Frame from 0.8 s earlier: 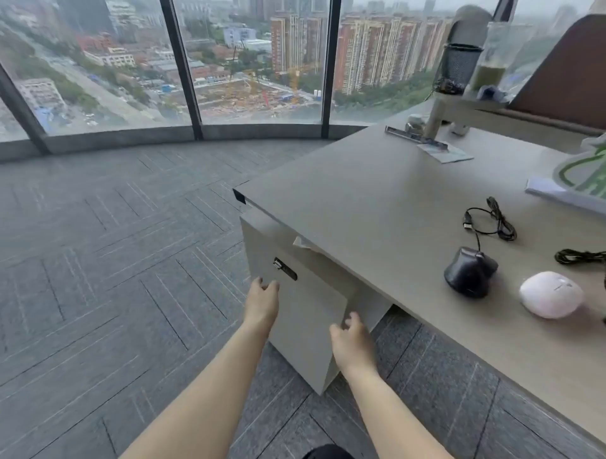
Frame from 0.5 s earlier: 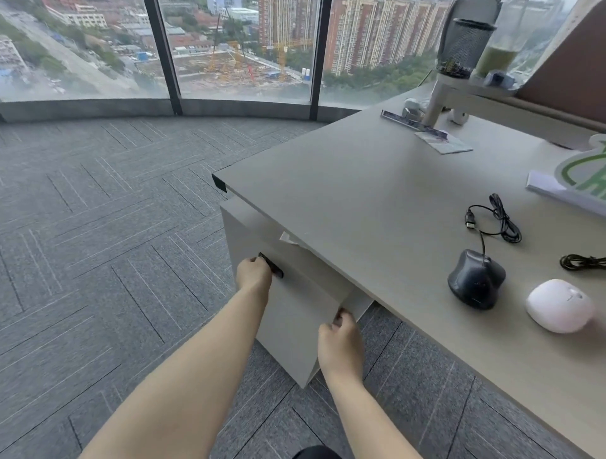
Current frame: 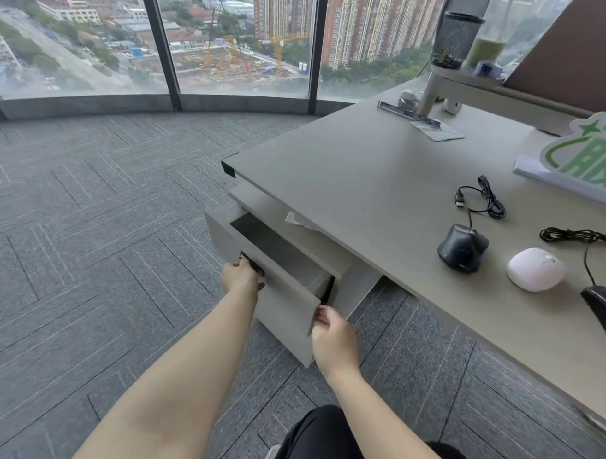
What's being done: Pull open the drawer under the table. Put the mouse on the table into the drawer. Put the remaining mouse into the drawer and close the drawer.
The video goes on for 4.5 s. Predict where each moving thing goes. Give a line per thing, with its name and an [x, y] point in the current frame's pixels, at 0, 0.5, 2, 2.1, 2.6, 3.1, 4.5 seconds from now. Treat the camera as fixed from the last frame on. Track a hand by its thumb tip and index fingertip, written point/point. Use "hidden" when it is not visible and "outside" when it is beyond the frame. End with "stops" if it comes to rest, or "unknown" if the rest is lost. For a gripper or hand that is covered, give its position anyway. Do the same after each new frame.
light wooden drawer: [270, 265] [212, 328] [239, 317] stops
dark gray wired mouse: [463, 249] [463, 249] [462, 241] [455, 232] [338, 137] [208, 250] [214, 301]
rounded pinkish-white wireless mouse: [536, 270] [536, 270] [526, 263] [531, 265] [403, 222] [262, 278] [270, 299]
left hand: [243, 264]/[245, 264] [132, 345]/[140, 344] [474, 254]/[468, 229] [466, 248]/[460, 220] [356, 165]/[351, 108] [213, 260]/[205, 238] outside
right hand: [319, 328]/[310, 310] [239, 444]/[203, 438] [511, 261]/[527, 253] [513, 270]/[527, 255] [387, 235]/[403, 191] [258, 284]/[263, 269] outside

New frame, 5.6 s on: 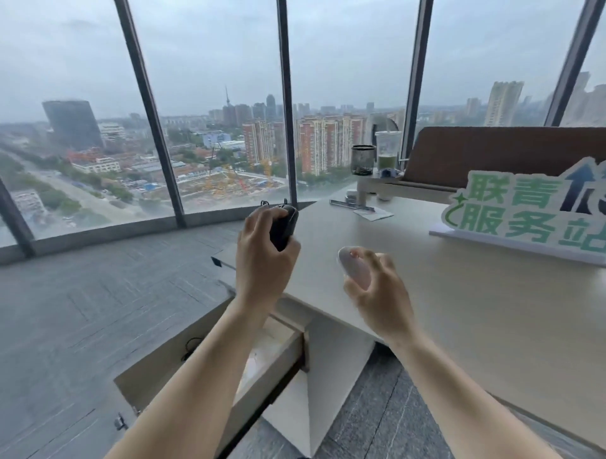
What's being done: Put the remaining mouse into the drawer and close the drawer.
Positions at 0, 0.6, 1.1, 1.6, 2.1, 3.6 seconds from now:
light wooden drawer: [241, 374] [241, 374] [241, 374] [241, 374] [216, 383] [268, 329]
black wired mouse: [282, 226] [174, 377] [175, 400] [175, 424] [175, 424] hidden
slim white wireless mouse: [355, 268] [215, 363] [221, 386] [227, 389] [227, 389] hidden
left hand: [294, 238]/[288, 211] [188, 382]/[181, 366] [197, 405]/[185, 396] [138, 387]/[140, 375] [126, 452]/[146, 439] [267, 325]/[270, 319]
right hand: [346, 279]/[349, 251] [218, 372]/[221, 355] [223, 396]/[229, 376] [195, 405]/[204, 418] outside [296, 338]/[311, 342]

